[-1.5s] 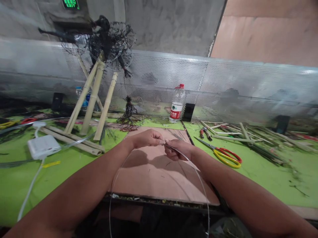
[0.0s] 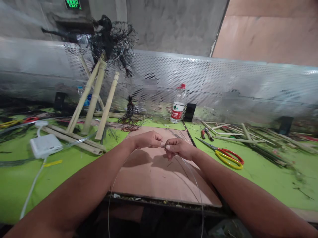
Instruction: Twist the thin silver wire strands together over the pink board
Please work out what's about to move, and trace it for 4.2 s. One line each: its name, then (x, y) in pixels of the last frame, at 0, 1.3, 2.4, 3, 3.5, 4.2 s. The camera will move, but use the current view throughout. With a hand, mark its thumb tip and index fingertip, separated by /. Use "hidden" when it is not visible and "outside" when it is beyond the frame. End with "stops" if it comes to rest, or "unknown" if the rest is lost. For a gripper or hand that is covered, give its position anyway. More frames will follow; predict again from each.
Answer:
short thin silver wire strand: (177, 159) (176, 159) (178, 152) (171, 131) (179, 158) (178, 158)
right hand: (167, 147)/(168, 151) (164, 152)/(171, 155) (167, 144)/(172, 148) (174, 131)/(176, 140) (167, 141)/(168, 151) (164, 144)/(168, 151)

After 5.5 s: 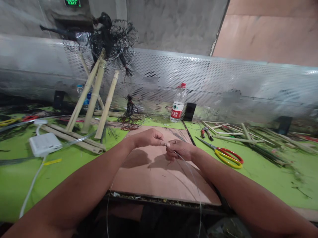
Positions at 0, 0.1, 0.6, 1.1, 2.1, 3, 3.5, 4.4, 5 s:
large silver wire loop: (165, 145) (165, 145) (162, 150) (162, 141) (160, 144) (160, 145) (163, 140) (164, 139) (163, 142)
short thin silver wire strand: (179, 157) (179, 158) (164, 151) (167, 144) hidden hidden hidden hidden hidden
left hand: (165, 146)/(160, 147) (165, 146)/(160, 147) (161, 150)/(159, 152) (161, 140)/(157, 142) (160, 142)/(155, 145) (160, 144)/(156, 148) (160, 137)/(159, 140) (158, 141)/(161, 141) (159, 144)/(160, 144)
right hand: (168, 146)/(175, 153) (167, 146)/(174, 153) (163, 153)/(168, 156) (167, 139)/(166, 148) (165, 146)/(167, 151) (166, 147)/(167, 150) (167, 143)/(168, 147) stops

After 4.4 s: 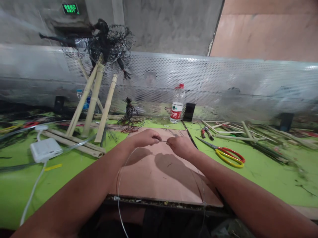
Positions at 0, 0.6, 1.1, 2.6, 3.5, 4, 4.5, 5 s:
large silver wire loop: (163, 141) (163, 144) (162, 141) (165, 149) (165, 148) (165, 140) (164, 139) (164, 130)
short thin silver wire strand: hidden hidden hidden (178, 135) (181, 134) (179, 129) (169, 132) (168, 132)
left hand: (158, 143)/(161, 143) (159, 146)/(160, 146) (156, 144)/(151, 147) (155, 148)/(155, 151) (155, 148)/(159, 148) (156, 140)/(157, 143) (159, 141)/(162, 140) (158, 130)/(159, 132)
right hand: (169, 143)/(169, 145) (167, 146)/(170, 148) (167, 144)/(170, 148) (184, 139)/(185, 139) (189, 136)/(189, 139) (180, 129)/(178, 129) (169, 142)/(169, 143) (172, 138)/(168, 138)

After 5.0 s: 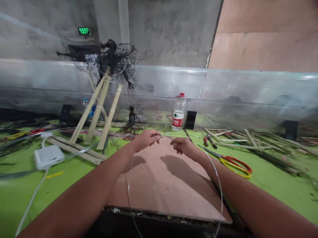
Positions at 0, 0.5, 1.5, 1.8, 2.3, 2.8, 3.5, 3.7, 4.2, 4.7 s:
large silver wire loop: (166, 137) (164, 130) (166, 136) (167, 136) (167, 145) (169, 158) (166, 148) (164, 149) (166, 154) (166, 154)
short thin silver wire strand: (170, 139) (167, 137) (167, 138) (167, 139) (168, 140) (169, 148) (159, 162) (160, 160) (167, 155) (166, 155)
left hand: (160, 137)/(162, 139) (158, 132)/(159, 133) (163, 133)/(160, 142) (164, 134)/(160, 143) (166, 143)/(162, 149) (167, 156)/(164, 161) (161, 150)/(155, 151) (160, 149)/(155, 151) (167, 154)/(161, 158) (165, 154)/(161, 157)
right hand: (174, 145)/(170, 145) (171, 146)/(167, 147) (171, 144)/(167, 144) (171, 145)/(167, 147) (171, 146)/(167, 149) (171, 149)/(174, 150) (163, 161)/(167, 164) (164, 164)/(168, 171) (167, 156)/(170, 160) (165, 157)/(171, 159)

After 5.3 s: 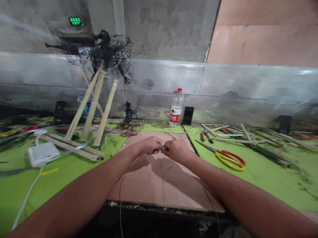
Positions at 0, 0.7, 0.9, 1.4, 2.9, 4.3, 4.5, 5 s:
large silver wire loop: (162, 149) (163, 150) (164, 149) (165, 147) (165, 140) (166, 143) (167, 149) (165, 151)
short thin silver wire strand: (162, 165) (153, 174) (159, 173) (164, 172) (164, 144) (164, 146) (168, 149) (165, 150)
left hand: (165, 149)/(160, 151) (165, 149)/(163, 151) (165, 149)/(166, 147) (163, 148)/(168, 147) (167, 142)/(168, 143) (165, 142)/(162, 146) (167, 148)/(164, 151) (164, 151)/(161, 154)
right hand: (164, 151)/(168, 150) (164, 153)/(165, 154) (166, 154)/(168, 154) (167, 151)/(167, 152) (166, 144)/(165, 146) (165, 146)/(168, 152) (168, 151)/(167, 153) (168, 147)/(167, 149)

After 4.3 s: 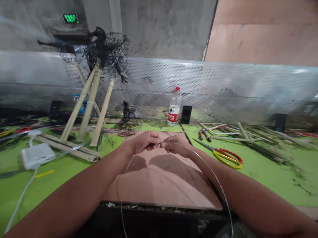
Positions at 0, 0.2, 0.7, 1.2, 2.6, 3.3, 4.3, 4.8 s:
large silver wire loop: (163, 143) (165, 148) (163, 150) (160, 143) (159, 142) (160, 140) (161, 147) (162, 150)
short thin silver wire strand: (162, 145) (166, 149) (163, 149) (161, 147) (184, 144) (166, 135) (162, 148) (164, 150)
left hand: (162, 142)/(160, 145) (165, 147)/(162, 151) (162, 150)/(159, 153) (157, 144)/(154, 145) (155, 141)/(153, 143) (154, 140)/(151, 142) (162, 146)/(158, 149) (161, 149)/(157, 151)
right hand: (163, 146)/(166, 151) (166, 150)/(165, 152) (166, 147)/(165, 149) (164, 149)/(168, 153) (172, 135)/(170, 137) (170, 132)/(164, 135) (162, 150)/(166, 152) (162, 153)/(164, 155)

